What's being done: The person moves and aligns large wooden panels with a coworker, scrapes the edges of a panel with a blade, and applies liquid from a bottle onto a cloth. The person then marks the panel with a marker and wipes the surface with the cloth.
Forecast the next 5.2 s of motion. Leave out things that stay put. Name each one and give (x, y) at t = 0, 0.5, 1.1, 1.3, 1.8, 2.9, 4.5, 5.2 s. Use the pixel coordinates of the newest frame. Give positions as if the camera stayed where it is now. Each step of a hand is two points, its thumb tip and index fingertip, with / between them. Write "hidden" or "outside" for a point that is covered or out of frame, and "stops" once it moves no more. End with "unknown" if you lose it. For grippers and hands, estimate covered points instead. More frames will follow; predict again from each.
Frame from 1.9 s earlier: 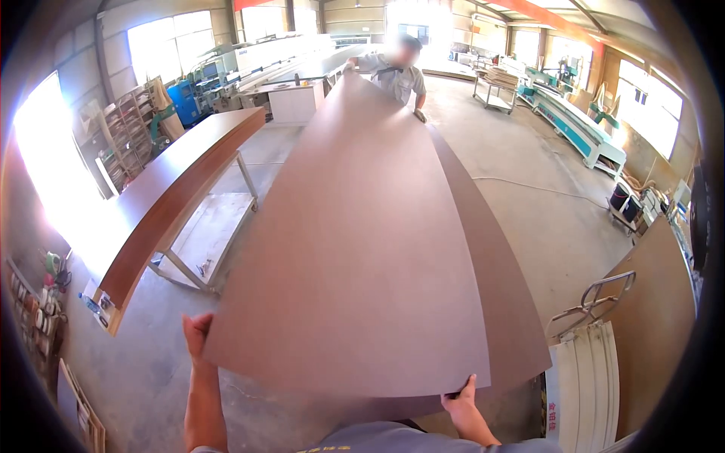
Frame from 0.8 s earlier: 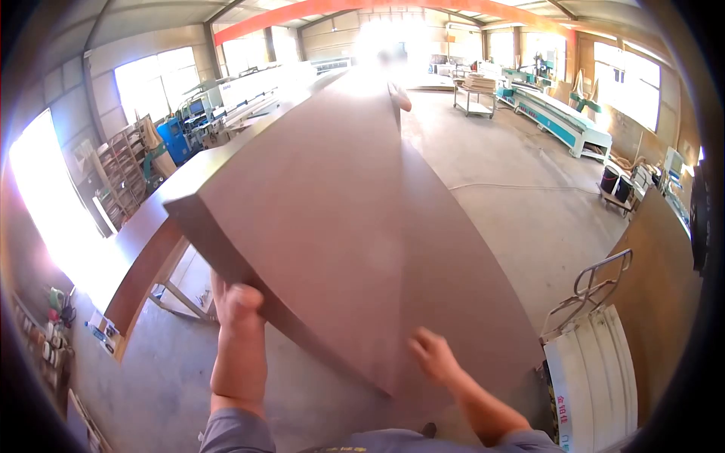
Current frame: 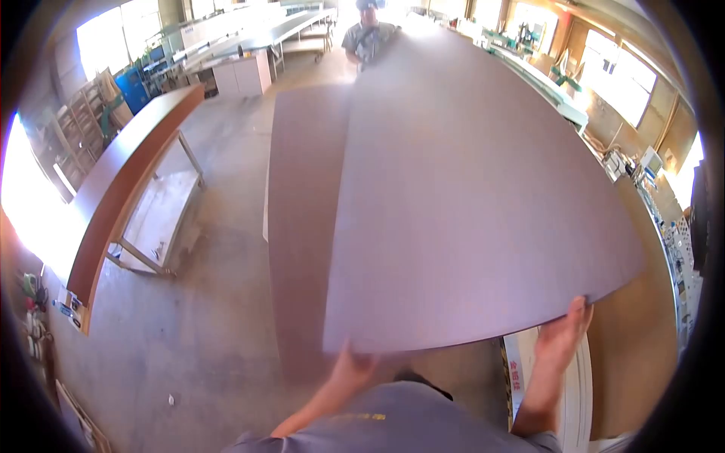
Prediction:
large dark brown wooden panel: (459, 193) (444, 208) (412, 202) (410, 202) (415, 211) (397, 205) (321, 123) (321, 123)
left hand: (345, 341)/(360, 337) (389, 355)/(395, 355) (409, 349)/(407, 352) (408, 347)/(408, 351) (394, 355)/(399, 366) (367, 376)/(371, 381) (159, 378)/(165, 385) (75, 304)/(70, 303)
right hand: (579, 302)/(582, 274) (550, 301)/(536, 305) (534, 284)/(519, 290) (535, 285)/(519, 291) (544, 290)/(549, 303) (522, 288)/(515, 299) (276, 240)/(286, 231) (80, 277)/(81, 277)

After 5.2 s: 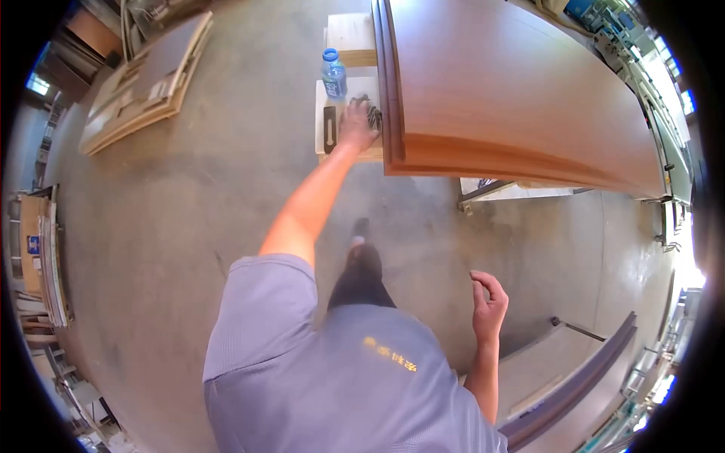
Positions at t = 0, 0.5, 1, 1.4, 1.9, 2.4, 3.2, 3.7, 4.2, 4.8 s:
plastic bottle with blue label: (333, 76) (333, 76) (360, 65) (386, 57) (476, 82) (487, 89) (487, 89) hidden hidden hidden
crumpled gray cloth: (370, 116) (372, 92) (316, 40) (393, 27) (501, 103) (506, 106) hidden hidden hidden hidden
flat metal scraper blade: (330, 128) (330, 128) (330, 128) (330, 128) (330, 128) (323, 132) (491, 446) outside outside outside
left hand: (368, 126)/(364, 111) (352, 91)/(355, 85) (344, 81)/(327, 63) (393, 54)/(385, 24) (483, 88)/(474, 55) (322, 142)/(318, 140) (490, 430)/(496, 431) (563, 425)/(573, 421) outside (567, 416)/(576, 412)
right hand: (477, 282)/(475, 276) (398, 70)/(382, 70) (318, 54)/(313, 39) (385, 7)/(390, 16) (490, 109)/(511, 91) (488, 215)/(501, 203) (497, 448)/(500, 445) outside outside outside

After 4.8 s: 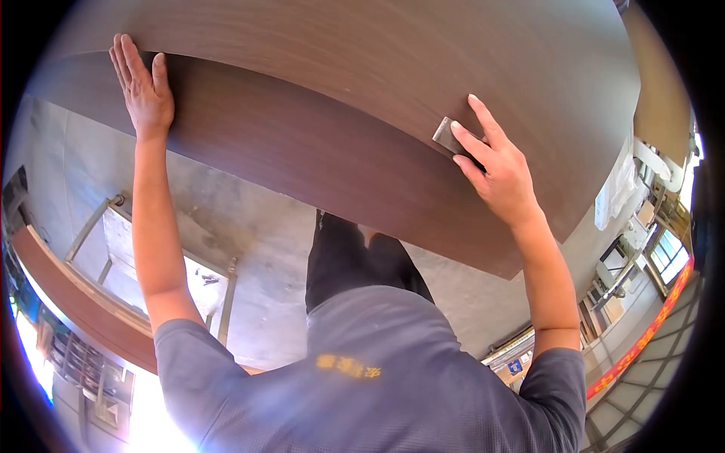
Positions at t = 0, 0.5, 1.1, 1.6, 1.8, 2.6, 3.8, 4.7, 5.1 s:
flat metal scraper blade: (459, 144) (395, 89) (389, 98) (393, 100) (327, 73) (538, 289) (550, 258) (603, 169) (618, 138)
right hand: (462, 157)/(457, 131) (411, 110)/(394, 75) (402, 120)/(388, 85) (399, 114)/(382, 83) (334, 90)/(310, 58) (551, 270)/(539, 261) (554, 251)/(562, 235) (613, 166)/(615, 152) (628, 131)/(627, 120)

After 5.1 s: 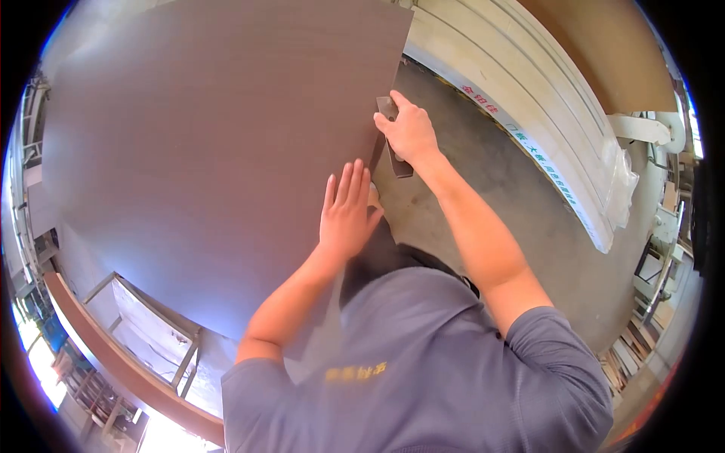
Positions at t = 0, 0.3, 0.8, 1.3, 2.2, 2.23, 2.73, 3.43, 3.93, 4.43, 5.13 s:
flat metal scraper blade: (393, 138) (427, 75) (398, 141) (423, 56) outside (438, 2) (413, 7) (404, 12) (405, 14) (407, 13) (435, 8)
left hand: (379, 211)/(363, 170) (397, 149)/(384, 106) (367, 236)/(353, 200) (383, 164)/(365, 125) (477, 67)/(476, 60) (469, 60)/(468, 52) (323, 107)/(295, 102) unknown
right hand: (379, 116)/(397, 95) (409, 52)/(424, 40) (380, 132)/(392, 103) (405, 40)/(418, 27) (441, 4)/outside (443, 8)/outside (425, 4)/(390, 5) (407, 2)/(397, 13) (407, 6)/(398, 17) (412, 2)/(399, 14) (428, 14)/(403, 2)

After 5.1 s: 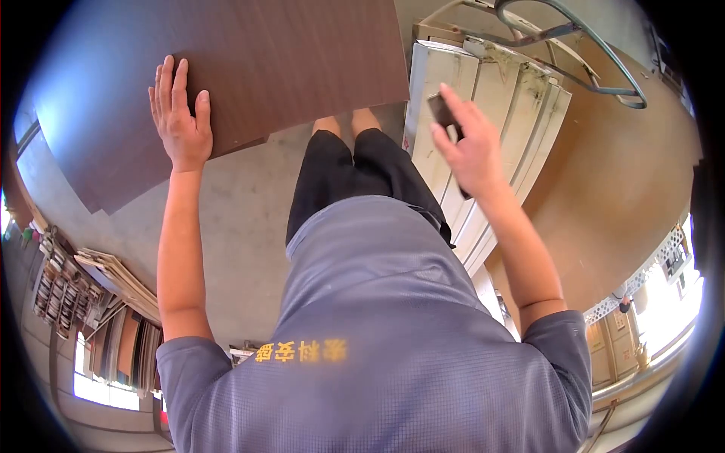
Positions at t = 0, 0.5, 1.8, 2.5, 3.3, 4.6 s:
flat metal scraper blade: (450, 134) (413, 98) outside hidden hidden hidden
left hand: (202, 87)/(185, 59) (200, 90)/(181, 59) (276, 28)/(237, 10) (269, 27)/(211, 37) unknown
right hand: (437, 125)/(444, 84) (399, 101)/(417, 61) unknown

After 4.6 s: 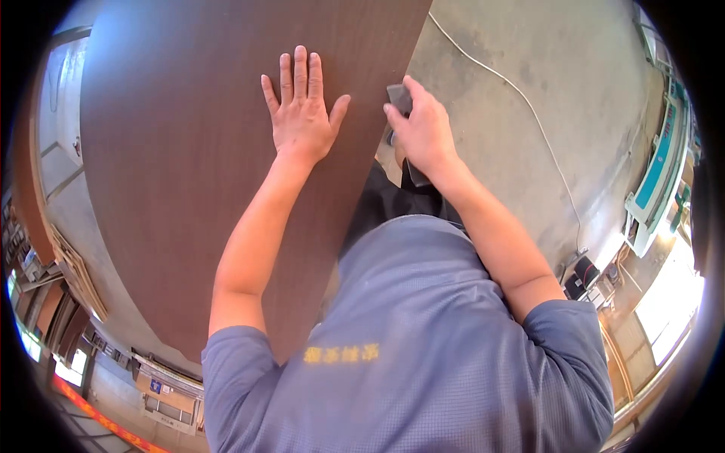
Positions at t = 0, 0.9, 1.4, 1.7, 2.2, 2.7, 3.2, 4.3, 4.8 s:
flat metal scraper blade: (406, 125) (462, 5) outside hidden hidden hidden hidden hidden hidden
right hand: (389, 111)/(406, 83) outside outside outside outside outside unknown

